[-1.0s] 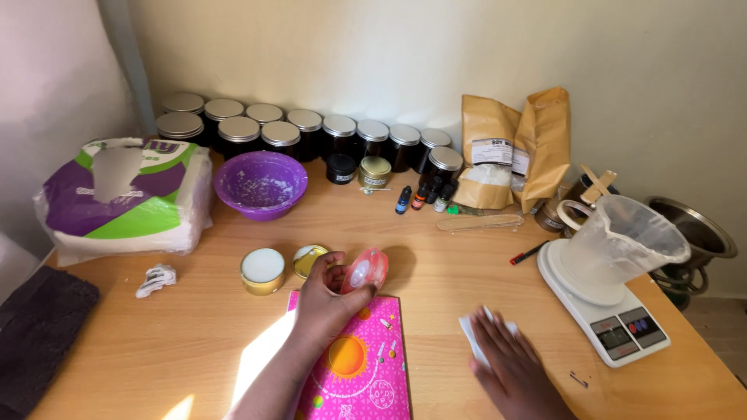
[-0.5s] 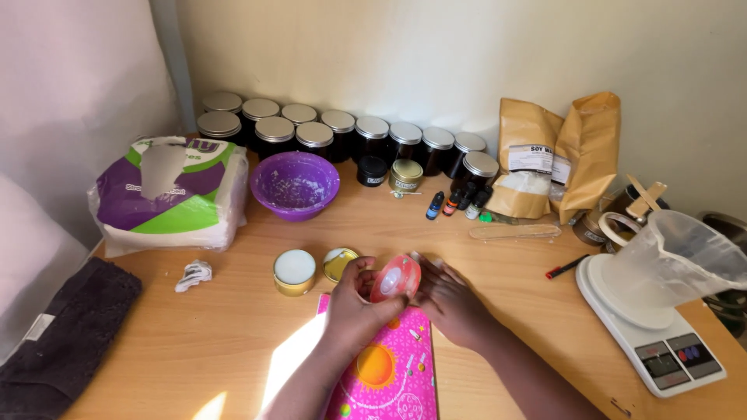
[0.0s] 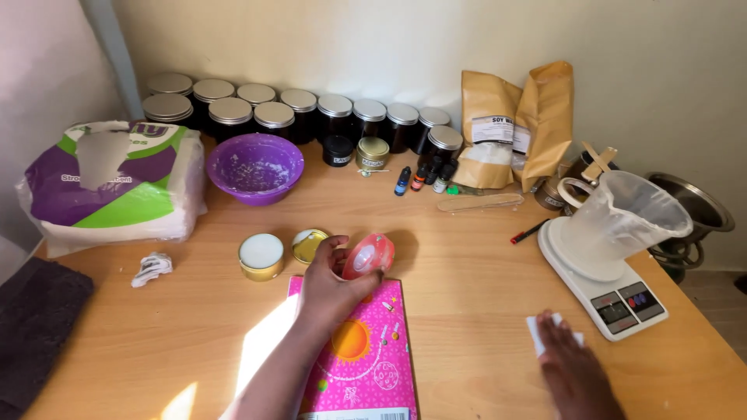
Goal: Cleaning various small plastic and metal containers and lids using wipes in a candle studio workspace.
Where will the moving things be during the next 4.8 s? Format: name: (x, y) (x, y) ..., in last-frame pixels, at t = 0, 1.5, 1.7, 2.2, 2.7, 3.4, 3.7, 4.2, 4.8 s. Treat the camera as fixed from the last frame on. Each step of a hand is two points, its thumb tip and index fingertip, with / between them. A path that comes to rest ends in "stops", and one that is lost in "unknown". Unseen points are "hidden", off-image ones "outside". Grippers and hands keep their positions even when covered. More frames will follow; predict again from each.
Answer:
small red plastic container: (368, 258) (347, 312) stops
white wipe: (546, 331) (437, 264) (386, 273) (369, 262) (403, 305) (373, 274) (398, 285) (393, 295) (382, 280)
left hand: (380, 271)/(351, 242) (393, 285)/(365, 229) (371, 253)/(371, 244) (360, 242)/(366, 244) (368, 262)/(347, 271) (337, 242)/(345, 226) (343, 269)/(352, 245) (379, 284)/(368, 279) (371, 248)/(381, 285)
right hand: (546, 357)/(541, 318) (464, 256)/(453, 248) (411, 252)/(391, 245) (362, 309)/(380, 265) (448, 246)/(446, 248) (415, 296)/(403, 235) (434, 274)/(421, 248) (442, 282)/(426, 273) (443, 280)/(418, 222)

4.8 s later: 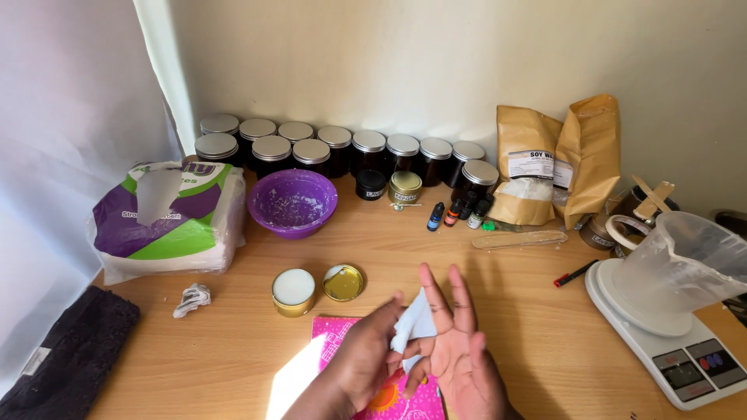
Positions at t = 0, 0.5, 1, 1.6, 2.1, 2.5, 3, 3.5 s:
white wipe: (413, 327) (431, 338) (434, 343) (407, 309) (415, 317) (411, 320) (416, 329) (447, 299)
left hand: (403, 292)/(412, 332) (426, 352)/(421, 360) (441, 324)/(441, 351) (422, 307)/(424, 307) (403, 311)/(402, 304) (415, 316)/(409, 297) (404, 319)/(401, 316) (366, 282)/(374, 261)
right hand: (481, 338)/(452, 268) (494, 319)/(450, 263) (502, 352)/(483, 266) (426, 316)/(448, 268) (426, 322)/(423, 301) (445, 335)/(412, 311) (417, 321)/(418, 320) (461, 289)/(443, 300)

